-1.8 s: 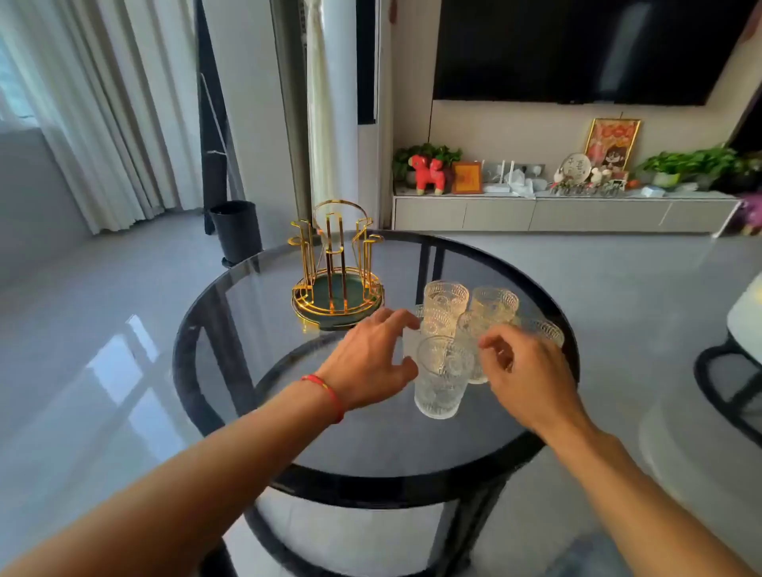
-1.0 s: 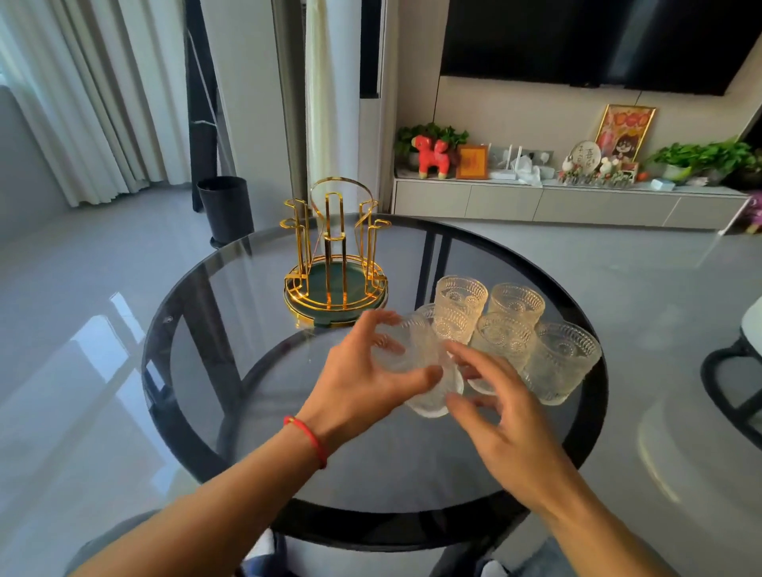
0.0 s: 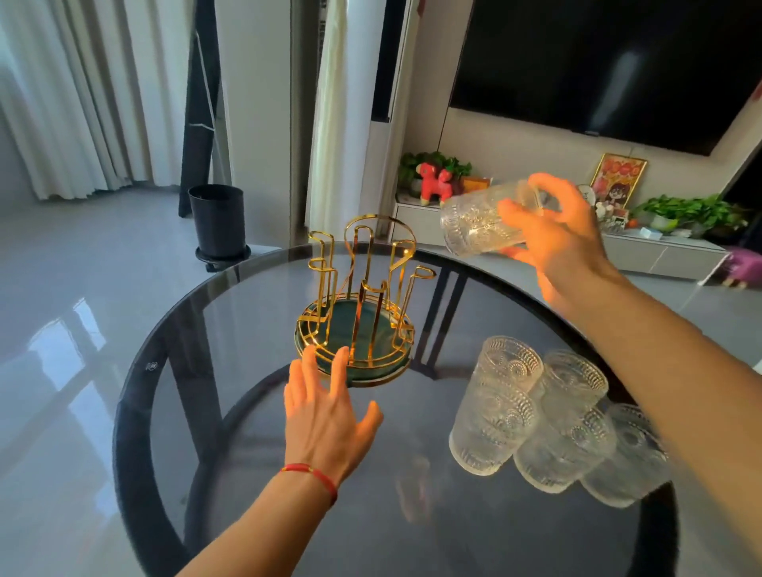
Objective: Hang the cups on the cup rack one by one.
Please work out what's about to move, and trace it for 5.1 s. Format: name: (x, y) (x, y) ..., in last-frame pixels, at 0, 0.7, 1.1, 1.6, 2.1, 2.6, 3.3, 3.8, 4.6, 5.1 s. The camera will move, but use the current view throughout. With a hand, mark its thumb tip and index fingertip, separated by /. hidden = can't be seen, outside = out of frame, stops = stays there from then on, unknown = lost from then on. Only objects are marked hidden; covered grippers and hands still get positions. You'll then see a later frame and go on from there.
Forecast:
clear patterned glass cup: (491, 218) (367, 236) (360, 256) stops
clear patterned glass cup: (492, 427) (492, 427) (492, 427) (492, 427) (497, 427) (493, 403) (422, 370) (455, 333) (322, 217) (319, 265)
left hand: (377, 400)/(342, 349) (368, 398)/(354, 356) (368, 404)/(353, 360) (369, 400)/(352, 353) (454, 448)/(456, 385) (513, 433)/(473, 371) (420, 359)/(407, 345) (378, 388)/(360, 359) (368, 405)/(356, 355) (366, 405)/(357, 356)
right hand: (503, 204)/(529, 175) (368, 225)/(362, 202) (369, 252)/(344, 228) (406, 215)/(393, 199) (485, 434)/(513, 370) (472, 435)/(502, 362) (457, 370)/(446, 336) (480, 342)/(500, 299) (302, 185)/(323, 165) (303, 253)/(309, 218)

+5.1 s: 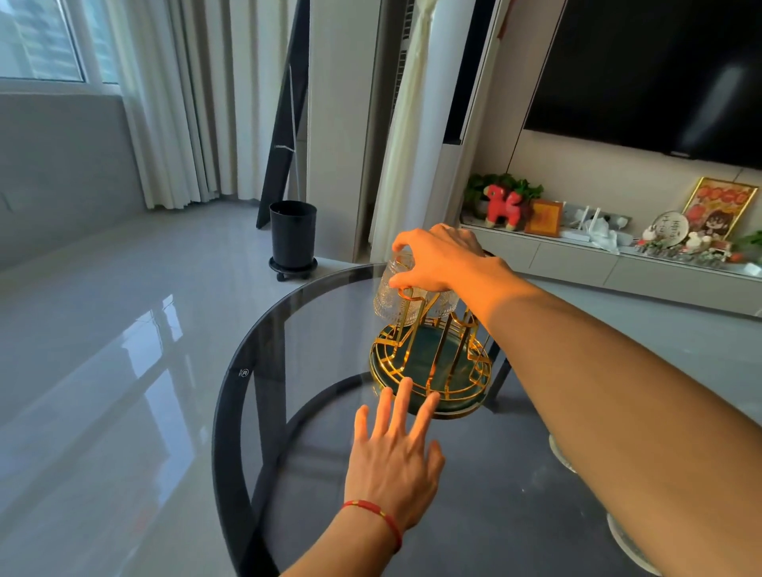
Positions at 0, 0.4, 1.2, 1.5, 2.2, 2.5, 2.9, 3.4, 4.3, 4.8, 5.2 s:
clear patterned glass cup: (637, 545) (644, 532) (658, 506) (631, 491) (563, 439) (611, 341) (543, 249) (493, 284) (488, 298) stops
clear patterned glass cup: (562, 450) (562, 450) (562, 450) (562, 450) (562, 450) (562, 450) (562, 450) (562, 450) (562, 450) (589, 438) (566, 458)
left hand: (444, 439)/(436, 386) (446, 440)/(434, 385) (594, 541)/(582, 470) (671, 542)/(611, 461) (581, 427)/(547, 400) (504, 417)/(488, 416) (474, 444)/(460, 388) (472, 442)/(460, 390) (473, 449)/(468, 388) (526, 455)/(524, 404) (587, 487)/(540, 402)
right hand: (389, 278)/(395, 243) (438, 270)/(435, 254) (641, 501)/(698, 461) (616, 535)/(646, 450) (605, 448)/(595, 409) (627, 333)/(664, 305) (540, 236)/(563, 221) (502, 284)/(504, 240) (580, 391)/(582, 364) (568, 441)/(603, 391) (548, 500)/(567, 395)

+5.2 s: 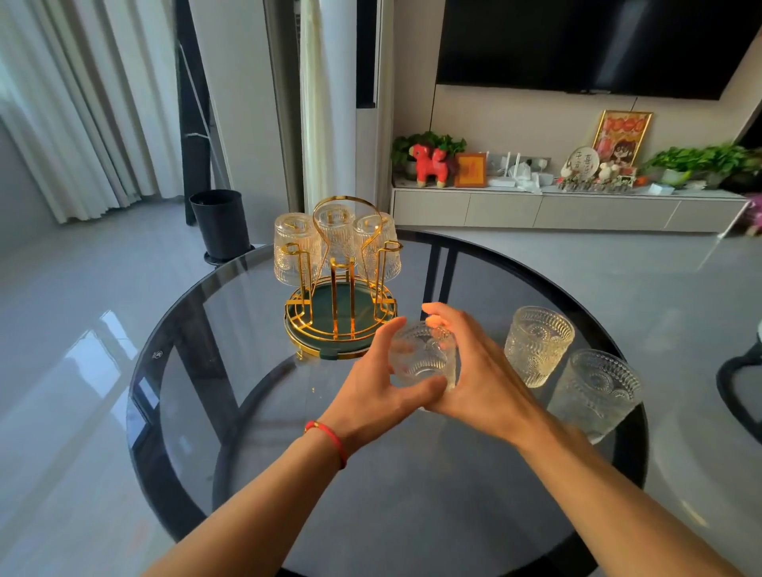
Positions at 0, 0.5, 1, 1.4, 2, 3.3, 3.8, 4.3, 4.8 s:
clear patterned glass cup: (423, 357) (400, 348) (383, 267) (299, 223) (302, 278) stops
clear patterned glass cup: (594, 395) (594, 395) (594, 395) (594, 395) (594, 395) (594, 398) (477, 402) (421, 334) (406, 236)
left hand: (444, 377)/(411, 320) (394, 346)/(379, 324) (356, 372)/(345, 326) (359, 382)/(346, 331) (361, 377)/(349, 336) (467, 416)/(460, 384) (520, 422)/(476, 359) (408, 334)/(396, 305) (378, 399)/(367, 346)
right hand: (420, 396)/(422, 307) (418, 343)/(418, 313) (383, 268)/(416, 213) (283, 211)/(318, 165) (279, 264)/(301, 227) (557, 391)/(590, 377) (458, 453)/(467, 355) (440, 335)/(454, 294) (402, 219)/(418, 189)

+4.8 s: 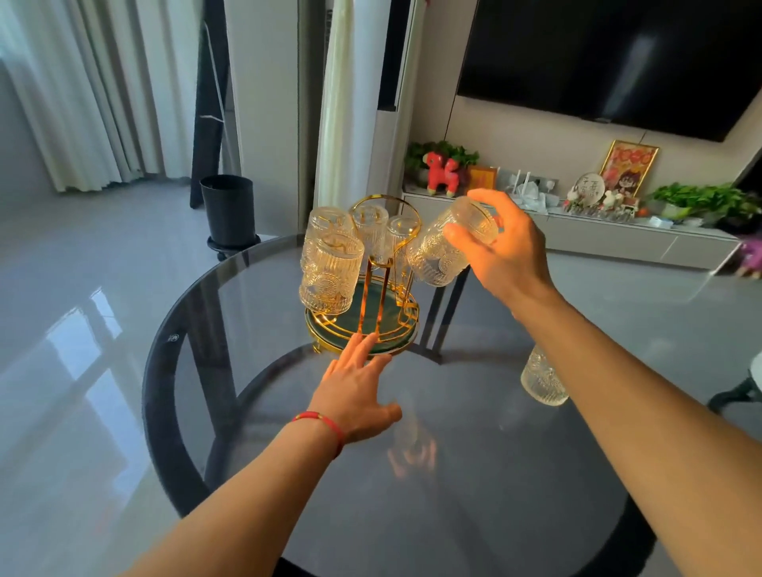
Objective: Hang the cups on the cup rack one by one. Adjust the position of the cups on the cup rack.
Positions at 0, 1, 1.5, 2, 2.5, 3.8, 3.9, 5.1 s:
clear patterned glass cup: (452, 242) (421, 277) (421, 277) (421, 277) (421, 277) (421, 277) (421, 277) (427, 280)
clear patterned glass cup: (548, 374) (548, 374) (557, 361) (476, 376) (439, 270) (379, 292) stops
left hand: (402, 403)/(391, 348) (409, 379)/(398, 337) (440, 378)/(437, 346) (495, 370)/(452, 334) (384, 301)/(402, 310) (402, 384)/(380, 327) (395, 383)/(375, 327) (415, 390)/(408, 344)
right hand: (452, 224)/(468, 195) (451, 318)/(472, 274) (535, 365)/(588, 351) (459, 419)/(474, 337) (445, 257)/(466, 217) (368, 265)/(383, 232) (417, 254)/(417, 233) (438, 288)/(429, 246)

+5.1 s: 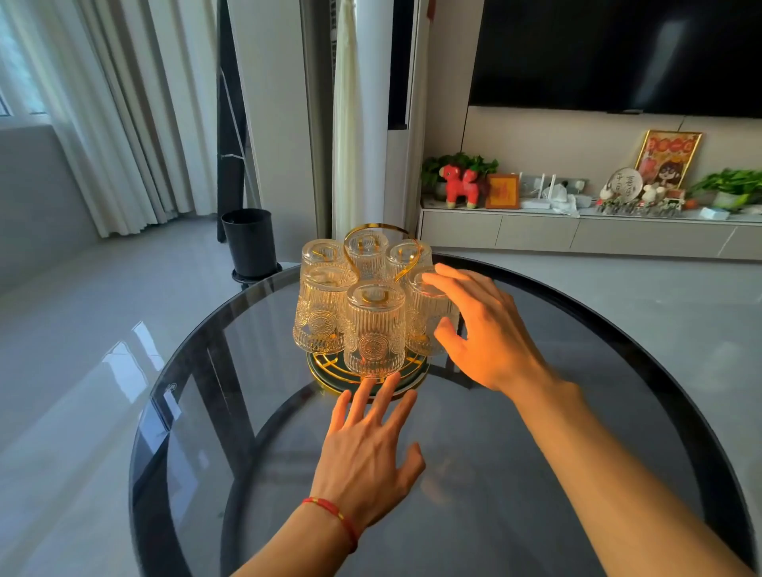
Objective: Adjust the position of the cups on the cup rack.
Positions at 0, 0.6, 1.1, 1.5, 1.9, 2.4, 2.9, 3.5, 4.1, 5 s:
clear patterned glass cup: (367, 253) (367, 253) (367, 253) (367, 253) (367, 253) (367, 253) (367, 253) (367, 253) (357, 250) (334, 241)
clear patterned glass cup: (410, 261) (410, 261) (410, 261) (410, 261) (409, 259) (411, 258) (409, 256) (386, 255) stops
left hand: (422, 441)/(415, 384) (421, 441)/(413, 387) (421, 439)/(411, 386) (418, 440)/(410, 389) (417, 439)/(409, 386) (416, 438)/(407, 389) (416, 439)/(406, 390) (415, 443)/(406, 399) (415, 451)/(410, 412) (416, 449)/(407, 407)
right hand: (442, 321)/(429, 275) (444, 317)/(438, 262) (455, 298)/(446, 250) (437, 213)/(435, 204) (434, 211)/(432, 210) (439, 219)/(427, 221) (436, 213)/(425, 222) (418, 189)/(396, 206) (347, 173)/(361, 243) (356, 182)/(358, 233)

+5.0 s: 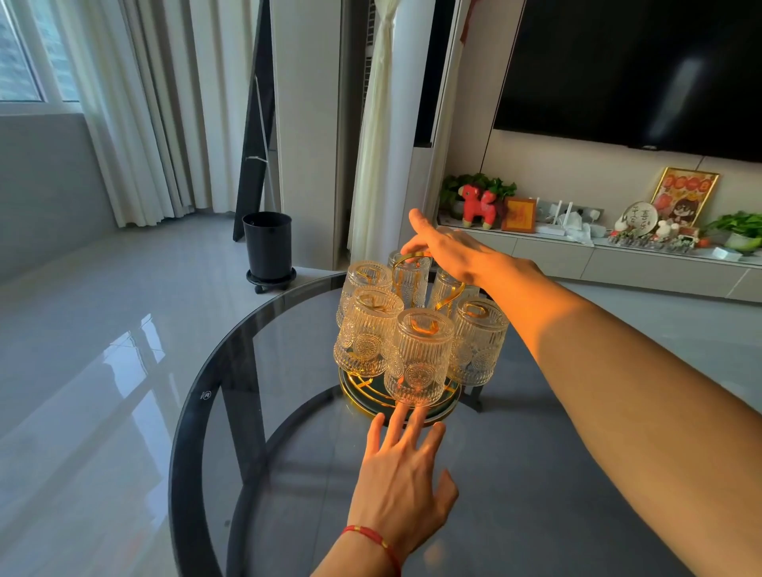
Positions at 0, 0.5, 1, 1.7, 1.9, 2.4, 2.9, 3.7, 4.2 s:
clear patterned glass cup: (408, 278) (390, 282) stops
right hand: (410, 211)/(401, 257) (381, 245)/(367, 270) (383, 255)/(363, 268) (390, 254)/(362, 264) (395, 258)/(360, 270) (371, 303)/(394, 286) (353, 320)/(385, 285) (348, 328)/(378, 271) (399, 354)/(412, 302)

